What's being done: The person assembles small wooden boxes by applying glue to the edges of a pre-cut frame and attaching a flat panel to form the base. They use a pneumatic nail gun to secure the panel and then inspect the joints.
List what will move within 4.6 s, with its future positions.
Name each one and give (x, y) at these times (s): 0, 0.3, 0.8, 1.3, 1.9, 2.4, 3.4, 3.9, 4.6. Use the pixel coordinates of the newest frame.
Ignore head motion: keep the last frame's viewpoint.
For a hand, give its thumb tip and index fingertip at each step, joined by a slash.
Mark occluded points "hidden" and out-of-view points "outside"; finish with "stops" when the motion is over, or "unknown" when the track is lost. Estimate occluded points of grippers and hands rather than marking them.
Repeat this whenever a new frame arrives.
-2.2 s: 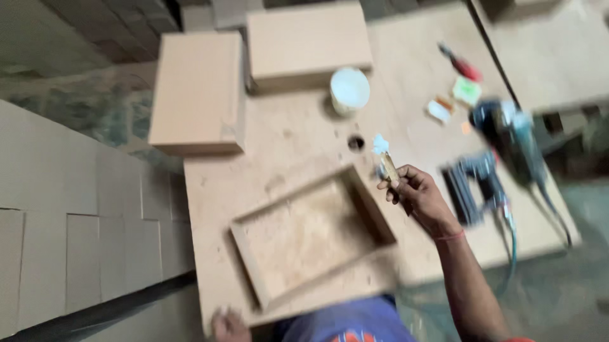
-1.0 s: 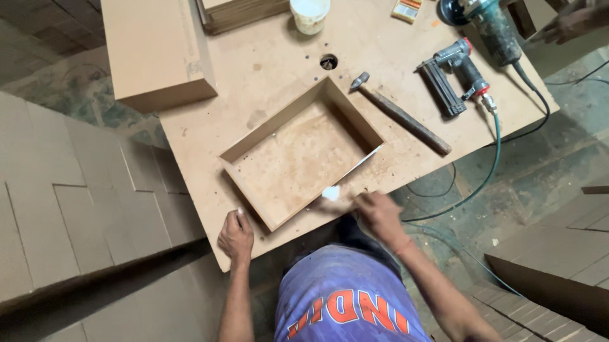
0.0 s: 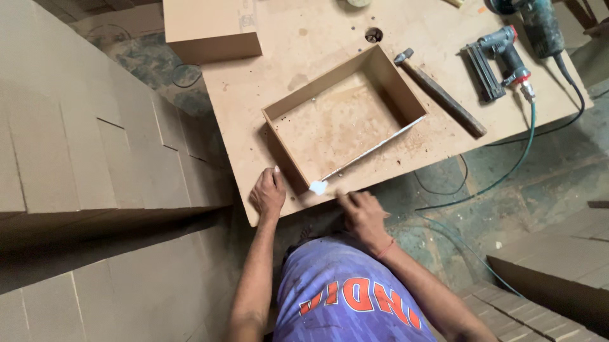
wooden glue spreader stick: (338, 195) (327, 208) (415, 181) (397, 152) (382, 158) (378, 186) (371, 174) (334, 216) (423, 179)
rectangular wooden box frame: (343, 118) (343, 118) (320, 114) (302, 122) (301, 124) (301, 123) (321, 132) (320, 131) (340, 125)
left hand: (277, 169)/(275, 174) (282, 168)/(271, 156) (318, 184)/(308, 172) (330, 168)/(326, 159) (267, 180)/(257, 165) (282, 168)/(274, 155) (255, 183)/(251, 172) (277, 191)/(268, 167) (353, 195)/(345, 187)
right hand: (354, 205)/(343, 189) (341, 223)/(330, 200) (413, 191)/(416, 178) (397, 161)/(400, 148) (382, 173)/(379, 158) (381, 197)/(381, 185) (381, 189)/(371, 171) (346, 236)/(333, 210) (419, 189)/(419, 178)

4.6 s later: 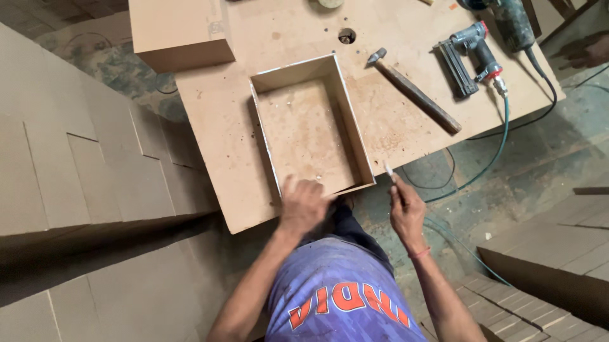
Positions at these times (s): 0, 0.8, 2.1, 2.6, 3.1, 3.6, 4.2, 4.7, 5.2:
wooden glue spreader stick: (394, 179) (304, 221) (369, 74) outside stops
rectangular wooden box frame: (311, 128) (312, 130) (314, 130) (322, 144) (322, 144) (322, 144) hidden hidden hidden
flat wooden panel: hidden hidden outside outside outside (304, 27) (328, 102) (321, 106) (321, 106)
left hand: (327, 197)/(319, 190) (250, 218)/(246, 213) (261, 196)/(263, 186) (252, 190)/(257, 189) (267, 214)/(264, 214) (261, 98)/(225, 99) (316, 163)/(265, 150) (318, 170)/(269, 149) (308, 176)/(279, 161)
right hand: (391, 189)/(391, 178) (319, 238)/(308, 214) (375, 73)/(369, 78) outside outside (337, 45)/(319, 30) (403, 109)/(399, 70) (393, 109)/(390, 76) (402, 101)/(396, 90)

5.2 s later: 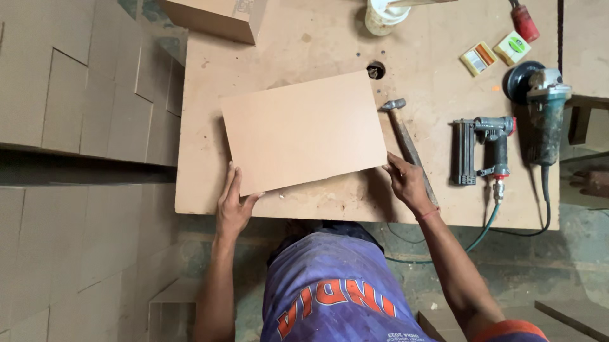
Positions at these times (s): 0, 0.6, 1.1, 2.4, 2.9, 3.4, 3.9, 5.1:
gray and red pneumatic nail gun: (483, 146) (483, 146) (483, 146) (487, 154) (426, 179) (419, 181) (420, 182) (387, 186)
left hand: (260, 193)/(237, 168) (253, 194)/(238, 179) stops
right hand: (384, 165)/(384, 151) (388, 165)/(388, 157) (389, 166)/(387, 158) (485, 180)/(489, 171) (416, 192)/(416, 193) (404, 195)/(409, 201) (405, 197)/(409, 200) (371, 210)/(373, 199)

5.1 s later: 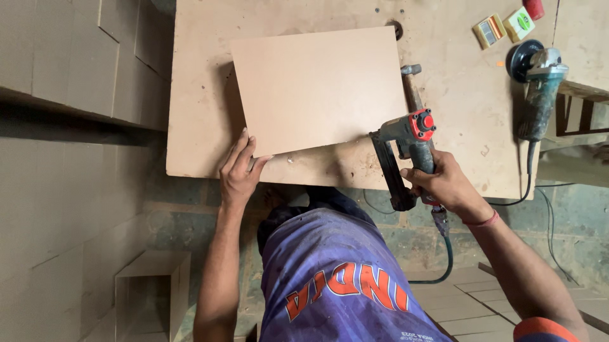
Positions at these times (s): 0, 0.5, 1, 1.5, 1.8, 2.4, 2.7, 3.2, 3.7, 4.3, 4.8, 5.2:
flat wooden panel: (321, 90) (320, 89) (318, 90) (315, 90) (315, 89) (306, 93) (303, 93) (308, 93) (318, 91) (332, 107) (327, 109) (324, 108)
gray and red pneumatic nail gun: (407, 152) (379, 158) (368, 160) (327, 162) (321, 163) (305, 166) (293, 166) (353, 154) (472, 161) (483, 101) (466, 79) (467, 79)
left hand: (269, 157)/(253, 138) (267, 156)/(252, 138) (267, 155)/(253, 138) (257, 158)/(253, 145) (256, 157)/(254, 144) (238, 177)/(250, 148) (238, 179)/(249, 147) (246, 160)/(251, 141) (407, 59)/(385, 23) (420, 99)/(414, 72) (419, 93)/(419, 75) (417, 93)/(417, 74)
right hand: (404, 173)/(404, 162) (380, 181)/(385, 178) (366, 181)/(370, 173) (331, 187)/(330, 175) (323, 189)/(320, 175) (309, 193)/(309, 179) (298, 192)/(298, 177) (350, 178)/(359, 176) (460, 180)/(462, 173) (487, 117)/(495, 114) (474, 93)/(480, 91) (476, 92)/(479, 88)

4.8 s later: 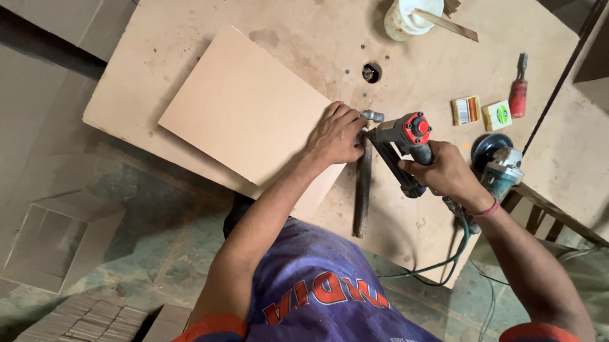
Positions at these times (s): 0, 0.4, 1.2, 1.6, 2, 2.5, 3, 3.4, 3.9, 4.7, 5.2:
gray and red pneumatic nail gun: (402, 147) (400, 146) (387, 171) (383, 184) (368, 198) (357, 220) (354, 225) (366, 218) (371, 152) (364, 143) (335, 121)
left hand: (358, 143)/(363, 125) (356, 141)/(363, 124) (328, 191)/(327, 161) (322, 200)/(322, 175) (310, 215)/(311, 192) (291, 210)/(298, 195) (286, 213)/(296, 194) (290, 145)/(291, 116) (334, 110)/(336, 106) (335, 112)/(336, 108) (310, 91)/(309, 89)
right hand: (403, 164)/(412, 164) (402, 163)/(410, 160) (393, 189)/(408, 188) (386, 204)/(399, 204) (372, 217)/(385, 219) (361, 243)/(373, 238) (360, 246)/(376, 243) (361, 236)/(366, 235) (370, 152)/(359, 169) (360, 140)/(353, 162) (330, 122)/(325, 144)

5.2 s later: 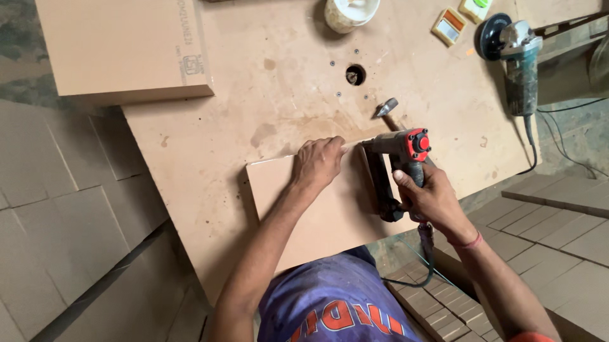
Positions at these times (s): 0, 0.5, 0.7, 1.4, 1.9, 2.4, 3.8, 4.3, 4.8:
rectangular wooden box frame: hidden hidden hidden (252, 185) (259, 235) (257, 239) (244, 193) (247, 192) (246, 206)
flat wooden panel: (333, 201) (333, 203) (332, 203) (326, 203) (326, 205) (323, 204) (310, 210) (314, 208) (312, 213)
gray and red pneumatic nail gun: (399, 167) (397, 167) (383, 171) (354, 175) (319, 182) (314, 182) (283, 198) (291, 195) (298, 218)
left hand: (343, 149)/(339, 147) (342, 150)/(339, 148) (331, 154)/(328, 150) (302, 155)/(302, 155) (272, 162)/(271, 159) (265, 166)/(263, 158) (260, 221)/(251, 208) (265, 225)/(258, 217) (267, 247)/(260, 241)
right hand: (397, 173)/(407, 189) (393, 171)/(403, 187) (381, 178)/(390, 193) (351, 183)/(363, 198) (316, 190)/(329, 203) (310, 192)/(322, 203) (289, 219)/(308, 212) (296, 215)/(320, 211) (305, 243)/(326, 230)

